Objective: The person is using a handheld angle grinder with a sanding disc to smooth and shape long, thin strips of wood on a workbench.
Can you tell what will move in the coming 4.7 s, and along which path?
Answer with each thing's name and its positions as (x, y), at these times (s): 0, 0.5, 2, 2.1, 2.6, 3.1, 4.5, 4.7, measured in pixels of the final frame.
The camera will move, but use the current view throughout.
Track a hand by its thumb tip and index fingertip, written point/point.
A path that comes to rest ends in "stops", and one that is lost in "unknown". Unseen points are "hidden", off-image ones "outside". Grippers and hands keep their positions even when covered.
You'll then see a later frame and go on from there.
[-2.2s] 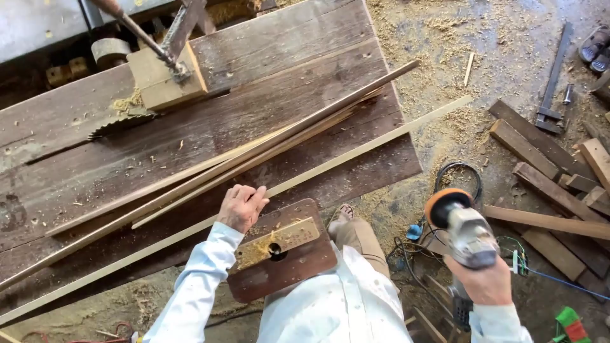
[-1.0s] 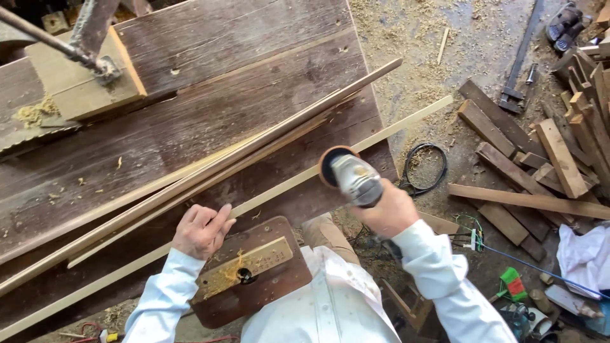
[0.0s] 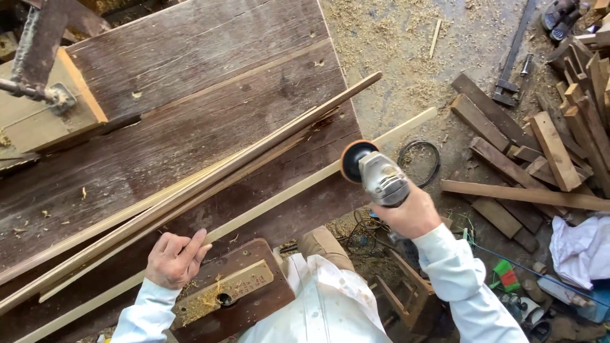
angle grinder with orange sanding disc: (381, 181) (426, 164) (412, 227) (389, 250) (338, 295) (283, 249) (407, 158) (319, 194)
long pale wooden strip: (205, 239) (204, 241) (182, 256) (160, 276) (198, 243) (249, 207) (284, 183) (273, 190)
left hand: (210, 247)/(204, 231) (210, 247)/(203, 232) (222, 248)/(212, 235) (153, 300)/(142, 289) (68, 340)/(66, 333) (135, 288)/(131, 273) (147, 277)/(138, 264) (145, 280)/(135, 266)
right hand: (373, 208)/(386, 187) (409, 187)/(419, 180) (390, 240)/(405, 224) (370, 270)/(382, 259) (316, 313)/(331, 294) (270, 282)/(295, 260) (389, 172)/(404, 169) (312, 225)/(322, 220)

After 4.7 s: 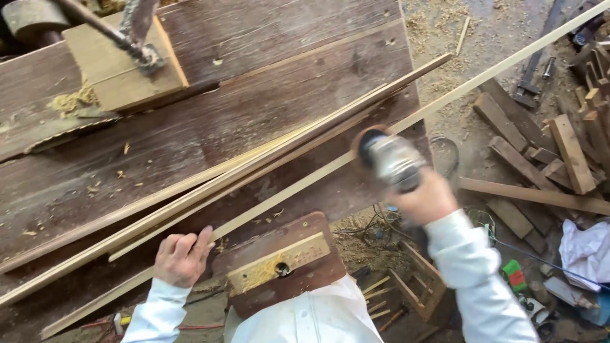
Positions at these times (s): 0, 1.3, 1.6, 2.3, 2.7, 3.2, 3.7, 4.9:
angle grinder with orange sanding disc: (396, 165) (490, 227) (469, 278) (441, 312) (444, 309) (449, 312) (439, 303) (301, 225)
long pale wooden strip: (338, 163) (321, 173) (274, 207) outside (25, 269) (209, 237) (202, 237) (251, 219)
left hand: (214, 244)/(208, 228) (296, 201)/(284, 193) (246, 205)/(249, 214) unknown
right hand: (389, 194)/(396, 191) (466, 239)/(469, 233) (447, 288)/(455, 290) (419, 311)/(417, 315) (427, 308)/(426, 312) (431, 310)/(433, 313) (420, 303)/(425, 309) (295, 260)/(324, 237)

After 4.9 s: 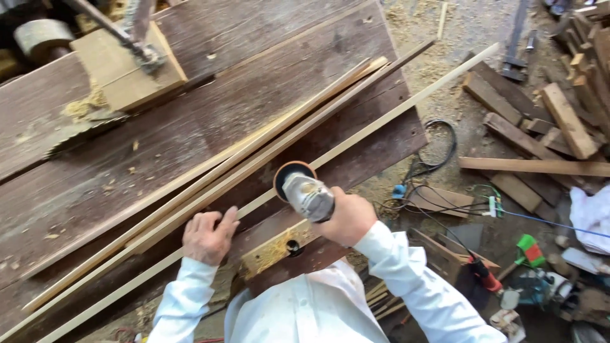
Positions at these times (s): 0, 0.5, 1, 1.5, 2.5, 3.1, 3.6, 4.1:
angle grinder with orange sanding disc: (309, 196) (394, 149) (464, 109) (341, 176) (390, 152) (441, 104) (474, 109) (449, 204)
long pale wooden strip: (262, 199) (264, 198) (268, 196) (261, 199) (222, 220) (222, 224) (215, 229) (143, 149)
left hand: (237, 222)/(234, 212) (237, 220)/(234, 206) (238, 219)/(235, 205) (227, 227)/(224, 213) (166, 258)/(162, 247) (166, 256)/(149, 268) (171, 253)/(160, 272) (69, 195)/(79, 181)
right hand: (307, 229)/(333, 206) (389, 179)/(396, 168) (447, 130)/(455, 127) (344, 201)/(361, 186) (389, 177)/(397, 168) (432, 131)/(439, 127) (459, 133)/(463, 135) (432, 221)/(436, 224)

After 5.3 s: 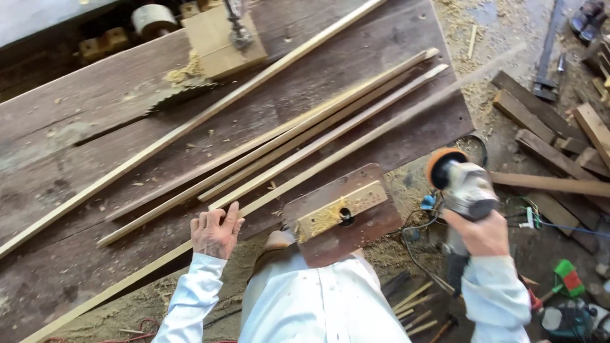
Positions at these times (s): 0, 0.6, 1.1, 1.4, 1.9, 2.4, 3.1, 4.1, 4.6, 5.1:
angle grinder with orange sanding disc: (465, 198) (370, 155) (474, 101) (518, 76) (508, 88) (370, 159) (410, 142) (495, 154) (442, 158) (360, 167)
long wooden strip with a darker end: (267, 198) (289, 193) (292, 200) (297, 204) (301, 206) (295, 195) (299, 194) (364, 155) (376, 142) (388, 134)
left hand: (243, 219)/(235, 203) (254, 211)/(249, 193) (251, 213)/(247, 195) (251, 211)/(248, 194) (253, 211)/(251, 194) (257, 206)/(255, 193) (257, 205)/(257, 191) (334, 173)/(324, 169) (259, 209)/(257, 198) (274, 199)/(271, 186)
right hand: (444, 214)/(459, 211) (373, 177)/(387, 164) (463, 122)/(468, 123) (504, 93)/(511, 92) (495, 107)/(504, 106) (370, 185)/(385, 170) (401, 171)/(417, 160) (478, 172)/(486, 172) (424, 186)/(441, 176) (367, 192)/(379, 174)

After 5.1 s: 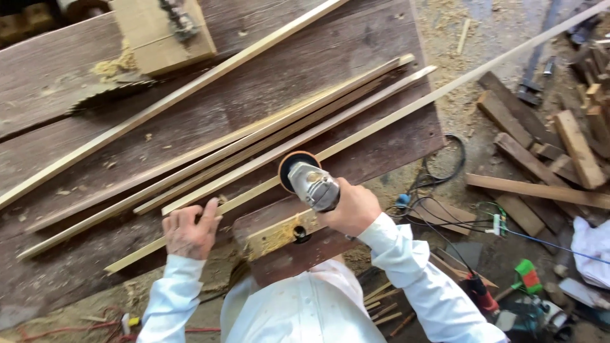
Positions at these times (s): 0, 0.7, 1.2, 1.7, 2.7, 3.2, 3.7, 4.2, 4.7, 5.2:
angle grinder with orange sanding disc: (314, 186) (467, 113) (391, 147) (374, 152) (492, 226) (485, 264) (480, 293) (485, 280) (481, 288) (464, 277)
long wooden strip with a darker end: (362, 134) (363, 135) (365, 135) (350, 145) (318, 153) (308, 174) outside (258, 181) (229, 200) (216, 212)
left hand: (219, 214)/(215, 201) (219, 215)/(213, 198) (220, 217)/(213, 199) (218, 215)/(211, 197) (255, 195)/(254, 193) (293, 182)/(290, 185) outside (242, 193)/(246, 196) (254, 185)/(264, 194) (215, 216)/(218, 206)
right hand: (317, 215)/(334, 193) (452, 137)/(463, 134) (387, 176)/(398, 165) (373, 182)/(383, 169) (470, 232)/(471, 232) unknown

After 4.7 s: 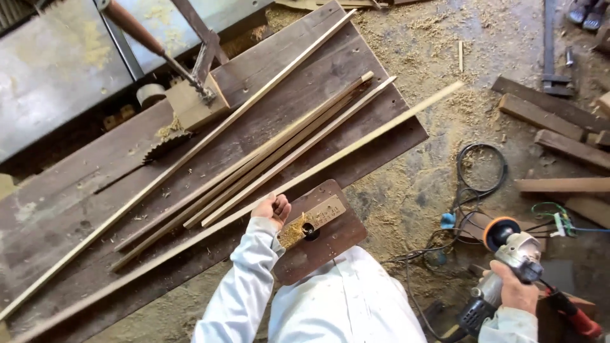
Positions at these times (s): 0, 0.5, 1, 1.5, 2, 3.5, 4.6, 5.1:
angle grinder with orange sanding disc: (512, 262) (479, 245) (396, 167) (343, 157) (438, 102) (467, 86) (455, 89) (450, 99)
long wooden strip with a darker end: (253, 206) (241, 211) (259, 193) (271, 190) (275, 188) (265, 195) (257, 212) (238, 213)
left hand: (271, 193)/(279, 198) (241, 215)/(242, 207) (264, 198)/(262, 190) (265, 199)/(264, 191) (267, 199)/(264, 186) (259, 204)/(257, 192) (224, 231)/(220, 220) (226, 219)/(224, 212)
right hand: (492, 262)/(496, 270) (461, 256)/(468, 263) (384, 189)/(405, 185) (337, 177)/(361, 170) (427, 122)/(438, 122) (452, 103)/(463, 103) (441, 104)/(450, 105) (438, 118)/(451, 119)

